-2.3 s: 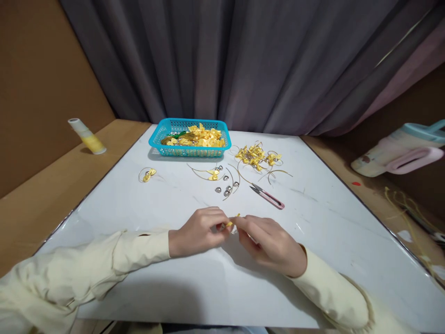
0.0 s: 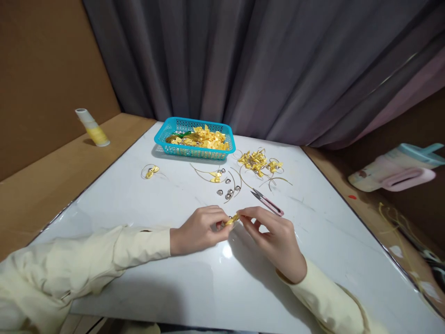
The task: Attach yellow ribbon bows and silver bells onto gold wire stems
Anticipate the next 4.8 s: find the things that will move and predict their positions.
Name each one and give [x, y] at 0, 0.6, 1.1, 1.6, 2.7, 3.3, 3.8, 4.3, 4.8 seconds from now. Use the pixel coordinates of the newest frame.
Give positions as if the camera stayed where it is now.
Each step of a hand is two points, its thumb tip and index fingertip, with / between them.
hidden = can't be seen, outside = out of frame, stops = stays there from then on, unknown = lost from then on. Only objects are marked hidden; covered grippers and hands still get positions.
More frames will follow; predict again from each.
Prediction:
yellow ribbon bow with silver bell and gold wire: [232, 220] [225, 205] [224, 201] [224, 201] [225, 206] [224, 208] [226, 217] [226, 217] [225, 211]
left hand: [231, 223]/[228, 232] [225, 208]/[222, 216] [224, 204]/[222, 210] [222, 205]/[222, 212] [224, 209]/[225, 214] [222, 211]/[221, 217] [223, 219]/[224, 227] [224, 218]/[226, 225] [224, 214]/[225, 220]
right hand: [246, 218]/[238, 218] [233, 198]/[227, 207] [238, 204]/[233, 210] [233, 205]/[225, 213] [239, 206]/[232, 216] [237, 210]/[226, 217] [238, 209]/[228, 216] [240, 209]/[230, 220] [239, 211]/[234, 223]

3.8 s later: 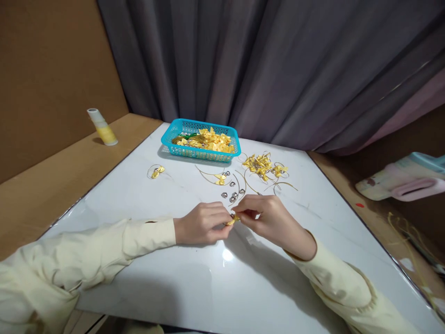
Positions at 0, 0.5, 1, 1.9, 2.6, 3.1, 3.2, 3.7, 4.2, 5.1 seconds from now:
left hand: [230, 223]/[230, 231] [231, 222]/[232, 229] [231, 217]/[231, 224] [231, 218]/[230, 224] [230, 215]/[229, 220] [229, 220]/[229, 227] stops
right hand: [245, 213]/[234, 220] [247, 213]/[236, 224] [246, 215]/[240, 227] [247, 216]/[241, 225] [247, 218]/[240, 227] [244, 210]/[233, 212] [244, 211]/[234, 214] [247, 217]/[240, 221] [246, 216]/[240, 220] [250, 223]/[247, 235]

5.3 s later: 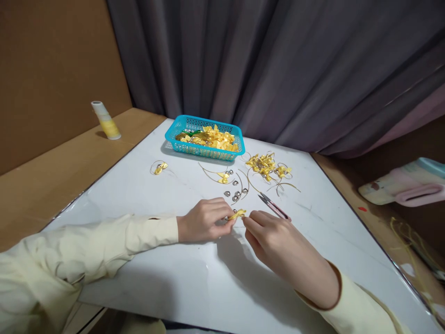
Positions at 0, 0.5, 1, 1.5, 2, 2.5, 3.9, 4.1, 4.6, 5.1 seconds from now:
yellow ribbon bow with silver bell and gold wire: [238, 214] [235, 219] [236, 223] [235, 221] [232, 215] [235, 211] [244, 201] [246, 202] [243, 202] [242, 198]
left hand: [235, 219]/[235, 225] [235, 222]/[232, 228] [234, 226]/[233, 232] [235, 224]/[236, 229] [234, 218]/[235, 224] [233, 214]/[232, 219] [241, 206]/[240, 212] [242, 206]/[241, 214] [244, 203]/[240, 208] [242, 201]/[238, 206]
right hand: [254, 225]/[250, 238] [250, 223]/[238, 229] [250, 217]/[240, 223] [252, 218]/[240, 224] [249, 218]/[245, 230] [248, 220]/[243, 231] [240, 212]/[244, 235] [241, 214]/[246, 236] [238, 215]/[245, 237] [239, 210]/[240, 228]

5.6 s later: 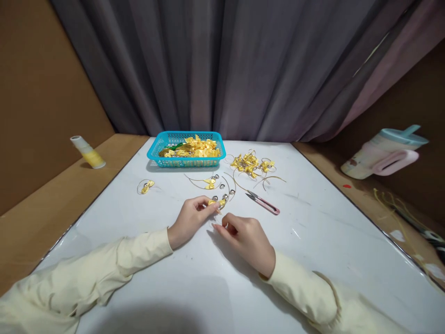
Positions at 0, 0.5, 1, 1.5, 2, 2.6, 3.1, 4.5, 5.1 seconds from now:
yellow ribbon bow with silver bell and gold wire: [218, 203] [219, 207] [223, 215] [226, 220] [225, 220] [225, 219] [226, 221] [231, 232] [226, 215]
left hand: [221, 204]/[218, 211] [225, 208]/[220, 215] [225, 216]/[221, 224] [228, 224]/[225, 230] [227, 223]/[223, 230] [229, 221]/[227, 228] [228, 224]/[225, 230] [235, 235]/[229, 241] [229, 210]/[227, 221]
right hand: [219, 225]/[225, 233] [220, 220]/[228, 232] [228, 208]/[233, 201] [227, 211]/[230, 198] [223, 209]/[235, 220] [226, 207]/[237, 223] [223, 212]/[235, 228] [252, 181]/[243, 197] [251, 184]/[241, 202]

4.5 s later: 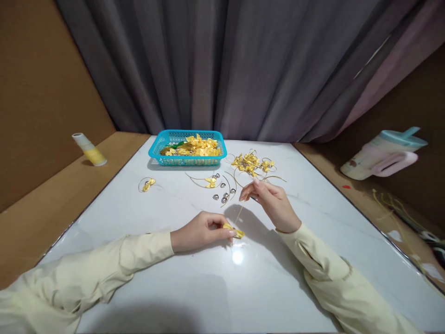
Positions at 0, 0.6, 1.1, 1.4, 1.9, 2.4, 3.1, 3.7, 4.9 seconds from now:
yellow ribbon bow with silver bell and gold wire: [233, 231] [228, 214] [227, 217] [228, 220] [232, 229] [234, 235] stops
left hand: [237, 233]/[231, 239] [231, 209]/[229, 220] [232, 214]/[230, 224] [232, 217]/[230, 229] [230, 224]/[229, 227] [231, 230]/[234, 231] [231, 231]/[235, 234] [230, 232]/[234, 235] [228, 234]/[234, 237]
right hand: [254, 180]/[244, 196] [253, 183]/[243, 201] [249, 184]/[240, 201] [248, 183]/[240, 200] [245, 186]/[238, 201] [242, 188]/[235, 204] [244, 190]/[242, 209] stops

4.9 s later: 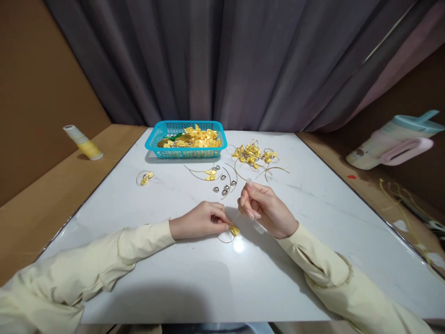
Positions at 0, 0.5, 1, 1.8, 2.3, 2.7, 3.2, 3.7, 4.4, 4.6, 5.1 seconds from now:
yellow ribbon bow with silver bell and gold wire: [234, 230] [230, 234] [231, 228] [224, 223] [229, 216] [228, 213] [223, 222] stops
pink thread snips: hidden [261, 193] [261, 193] [261, 193] [261, 193] [261, 193] [261, 193] [261, 193] [264, 192] [263, 193] [267, 184]
left hand: [228, 227]/[234, 229] [234, 223]/[231, 230] [233, 217]/[230, 226] [231, 210]/[229, 217] [229, 206]/[228, 215] [227, 204]/[226, 210] [227, 206]/[223, 212] [224, 202]/[219, 210] [225, 223]/[228, 215] [223, 222]/[227, 214] [217, 216]/[224, 212]
right hand: [244, 183]/[245, 201] [238, 182]/[232, 193] [240, 183]/[241, 181] [229, 227]/[240, 233] [227, 220]/[231, 212] [224, 216]/[227, 215] [223, 217]/[223, 222] [224, 220]/[224, 222] [261, 194]/[261, 193] [264, 195]/[265, 196] [271, 185]/[268, 190]

